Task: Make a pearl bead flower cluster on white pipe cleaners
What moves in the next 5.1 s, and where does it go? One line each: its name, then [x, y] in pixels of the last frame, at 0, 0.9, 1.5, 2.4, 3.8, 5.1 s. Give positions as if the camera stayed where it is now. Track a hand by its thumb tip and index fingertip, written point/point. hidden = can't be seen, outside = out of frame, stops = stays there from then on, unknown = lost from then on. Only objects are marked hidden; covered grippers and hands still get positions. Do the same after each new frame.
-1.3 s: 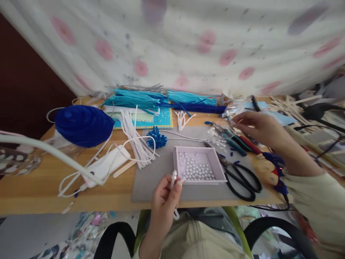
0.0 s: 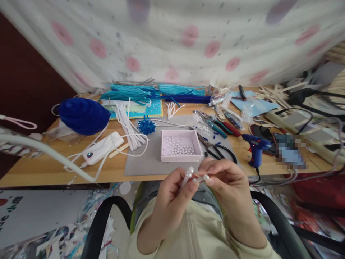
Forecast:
white pipe cleaner with pearl beads: [186, 183] [181, 179] [181, 176] [178, 177] [189, 176] [194, 179]
white pearl bead: [206, 177] [195, 174] [195, 173] [193, 173] [198, 178] [204, 180]
left hand: [196, 178]/[191, 189] [187, 173]/[194, 189] [191, 169]/[190, 181] [190, 170]/[190, 182] [197, 174]/[194, 185] [202, 177]/[199, 188]
right hand: [205, 180]/[212, 173] [207, 165]/[202, 164] [200, 168]/[197, 168] [200, 170]/[195, 168] [209, 175]/[208, 169] [214, 181]/[210, 175]

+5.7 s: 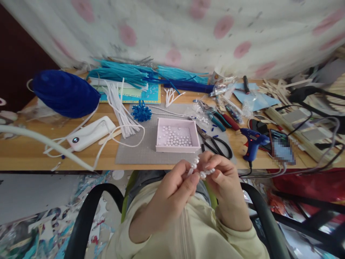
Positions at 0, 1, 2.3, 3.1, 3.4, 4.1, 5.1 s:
white pipe cleaner with pearl beads: [192, 173] [190, 167] [188, 165] [181, 164] [183, 162] [184, 163] [167, 152]
white pearl bead: [203, 176] [198, 170] [193, 166] [189, 165] [189, 165] [187, 166] [174, 149]
left hand: [199, 170]/[193, 182] [199, 166]/[193, 172] [198, 165]/[187, 172] [190, 162]/[186, 171] [185, 159]/[183, 171] [184, 159]/[182, 171] [173, 145]/[176, 157]
right hand: [213, 173]/[207, 169] [209, 162]/[201, 162] [198, 157]/[193, 162] [191, 161]/[189, 160] [195, 157]/[191, 159] [196, 151]/[192, 159] [252, 150]/[278, 155]

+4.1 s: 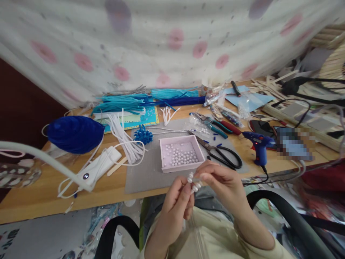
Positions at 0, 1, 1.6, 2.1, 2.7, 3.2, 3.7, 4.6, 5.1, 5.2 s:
white pipe cleaner with pearl beads: [191, 186] [173, 176] [184, 180] [207, 197] [210, 204] [208, 205] [206, 203] [174, 180] [167, 171] [166, 171]
blue hot glue gun: [260, 145] [260, 145] [280, 145] [281, 212] [289, 223] [290, 225] [281, 223] [262, 153] [258, 140] [258, 140]
white pearl bead: [195, 189] [179, 171] [189, 180] [209, 203] [211, 210] [209, 211] [207, 208] [176, 184] [169, 174] [168, 174]
left hand: [190, 182]/[192, 193] [176, 169]/[182, 179] [182, 175]/[191, 183] [200, 199]/[209, 210] [201, 207]/[210, 220] [200, 207]/[209, 220] [199, 203]/[209, 216] [168, 177]/[175, 183] [161, 167]/[167, 174] [160, 169]/[166, 175]
right hand: [200, 172]/[199, 179] [261, 153]/[290, 155] [259, 142]/[268, 152] [293, 233]/[254, 224] [301, 240]/[266, 239] [301, 246]/[264, 238] [289, 244]/[254, 236] unknown

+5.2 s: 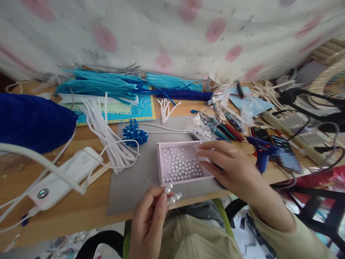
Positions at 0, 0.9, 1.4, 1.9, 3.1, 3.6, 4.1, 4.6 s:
white pipe cleaner with pearl beads: [169, 194] [182, 210] outside outside outside outside outside [226, 258]
white pearl bead: [172, 199] [185, 219] outside outside outside outside outside outside
small white pearl bead: hidden hidden hidden outside outside [254, 255] [239, 238] [232, 233]
left hand: [163, 193]/[167, 196] [174, 212]/[183, 212] outside outside outside outside outside/[226, 257] outside/[221, 251]
right hand: [209, 159]/[204, 159] [197, 171]/[198, 176] outside unknown

